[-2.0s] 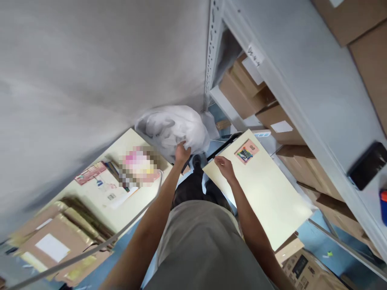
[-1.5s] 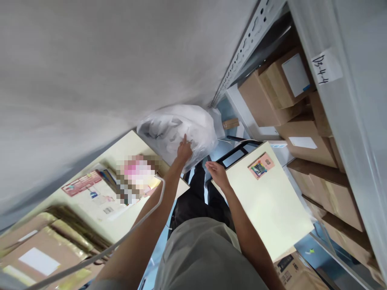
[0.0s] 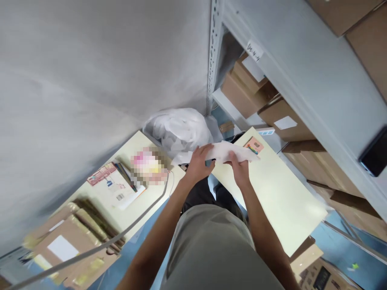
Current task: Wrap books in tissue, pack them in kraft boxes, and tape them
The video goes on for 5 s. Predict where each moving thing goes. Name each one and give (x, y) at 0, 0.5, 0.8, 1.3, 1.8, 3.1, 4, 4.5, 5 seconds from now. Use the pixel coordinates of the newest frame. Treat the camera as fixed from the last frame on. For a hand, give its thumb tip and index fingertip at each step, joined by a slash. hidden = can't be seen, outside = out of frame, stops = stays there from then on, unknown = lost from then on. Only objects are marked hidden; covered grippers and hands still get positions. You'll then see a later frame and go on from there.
white tissue sheet: (220, 152) (279, 176) (291, 192) (273, 202) (276, 194) (267, 187) (281, 193) stops
left hand: (213, 161)/(216, 146) (251, 166)/(258, 166) (269, 182)/(265, 179) (265, 183)/(263, 178) (269, 173)/(268, 171) (254, 190)/(261, 170) (342, 174)/(354, 167) (339, 140)/(345, 132) (245, 145)/(242, 143)
right hand: (231, 151)/(228, 149) (303, 184)/(288, 180) (308, 204)/(298, 201) (295, 215)/(290, 218) (283, 202)/(280, 198) (274, 201)/(283, 195) (353, 188)/(375, 174) outside (260, 157)/(260, 153)

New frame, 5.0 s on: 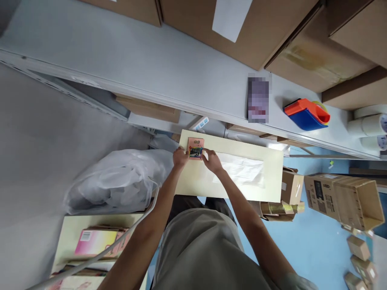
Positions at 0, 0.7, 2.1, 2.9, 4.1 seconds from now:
small pink book: (195, 148) (191, 148) (241, 169) stops
left hand: (187, 150)/(186, 149) (189, 153)/(186, 154) (239, 171)/(237, 171) (251, 187)/(252, 179) (239, 175)/(240, 171)
right hand: (203, 154)/(203, 148) (199, 155)/(199, 149) (260, 178)/(260, 178) (258, 177)/(257, 169) (251, 168)/(251, 164)

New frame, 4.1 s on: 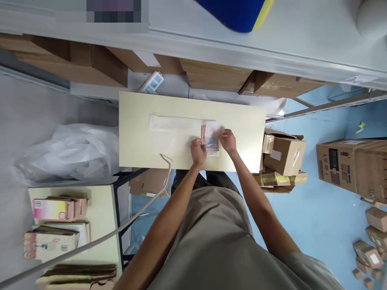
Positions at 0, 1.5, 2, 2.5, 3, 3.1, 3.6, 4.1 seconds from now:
white tissue sheet: (184, 135) (177, 132) (181, 131) (179, 128) (169, 126) (169, 126) (168, 128) (162, 129)
small pink book: (210, 139) (192, 138) (194, 135) (190, 132) (173, 128) (172, 129) (171, 130) (163, 129)
left hand: (203, 146)/(205, 141) (191, 148)/(194, 153) (185, 137)/(186, 128) (183, 137)/(187, 129) (164, 141)/(168, 129) (162, 141)/(166, 129) (159, 142)/(166, 132) (156, 144)/(164, 134)
right hand: (218, 135)/(221, 131) (195, 122)/(195, 123) (203, 141)/(204, 136) (193, 141)/(194, 138) (167, 139)/(168, 134) (167, 138)/(167, 135) (175, 140)/(184, 137) (170, 138)/(174, 136)

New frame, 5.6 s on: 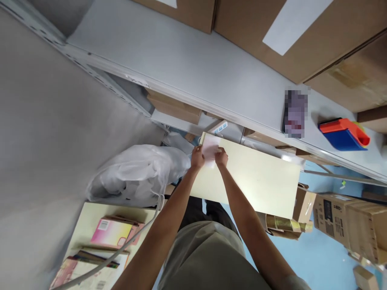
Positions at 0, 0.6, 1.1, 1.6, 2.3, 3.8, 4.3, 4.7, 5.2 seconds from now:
kraft cardboard box: outside outside outside outside outside (253, 203) (262, 187) (260, 180) (256, 182)
left hand: (201, 155)/(204, 145) (208, 207)/(205, 197) (187, 275)/(181, 267) unknown
right hand: (217, 153)/(217, 148) (221, 197)/(221, 188) (204, 266)/(202, 248) outside outside (293, 224)/(288, 215) (293, 207)/(283, 197) unknown

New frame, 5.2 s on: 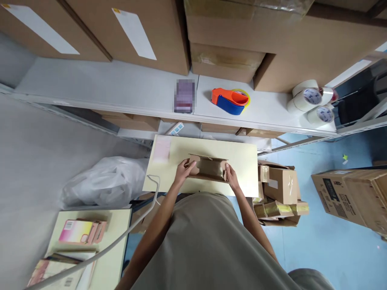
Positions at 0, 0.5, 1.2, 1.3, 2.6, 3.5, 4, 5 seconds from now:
orange and blue tape dispenser: (230, 101) (230, 101) (230, 101) (230, 101) (230, 101) (230, 101) (230, 101) (216, 150)
left hand: (197, 161)/(194, 159) (197, 162)/(194, 160) (191, 166)/(189, 163) (188, 172)/(192, 166) (194, 166)/(196, 160) (192, 166)/(193, 161) (204, 130)/(206, 122) (158, 154)/(163, 140)
right hand: (227, 164)/(221, 164) (231, 164)/(224, 163) (227, 169)/(228, 165) (229, 171)/(227, 169) (224, 167)/(223, 162) (224, 170)/(222, 164) (225, 121)/(231, 105) (200, 164)/(211, 152)

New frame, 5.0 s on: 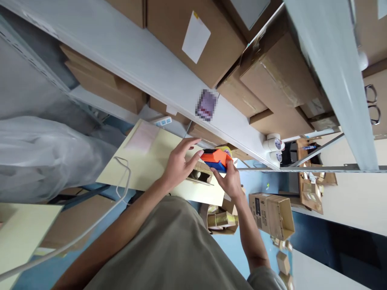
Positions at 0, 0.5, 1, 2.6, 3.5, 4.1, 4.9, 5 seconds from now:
kraft cardboard box: (201, 172) (201, 172) (201, 172) (191, 167) (194, 166) (192, 166) (189, 170) (189, 171)
orange and blue tape dispenser: (216, 160) (204, 177) (217, 185) (194, 175) (202, 175) (206, 172) (206, 172) (210, 173)
left hand: (202, 151)/(203, 140) (189, 160)/(187, 164) (179, 163)/(182, 169) (187, 182)/(191, 173) (189, 186)/(185, 173) (213, 185)/(217, 182) unknown
right hand: (212, 168)/(220, 160) (201, 183)/(209, 178) (206, 184)/(223, 190) (182, 175)/(201, 180) (199, 177)/(211, 179) (205, 175)/(217, 177) (201, 175)/(217, 178) (205, 176)/(219, 179)

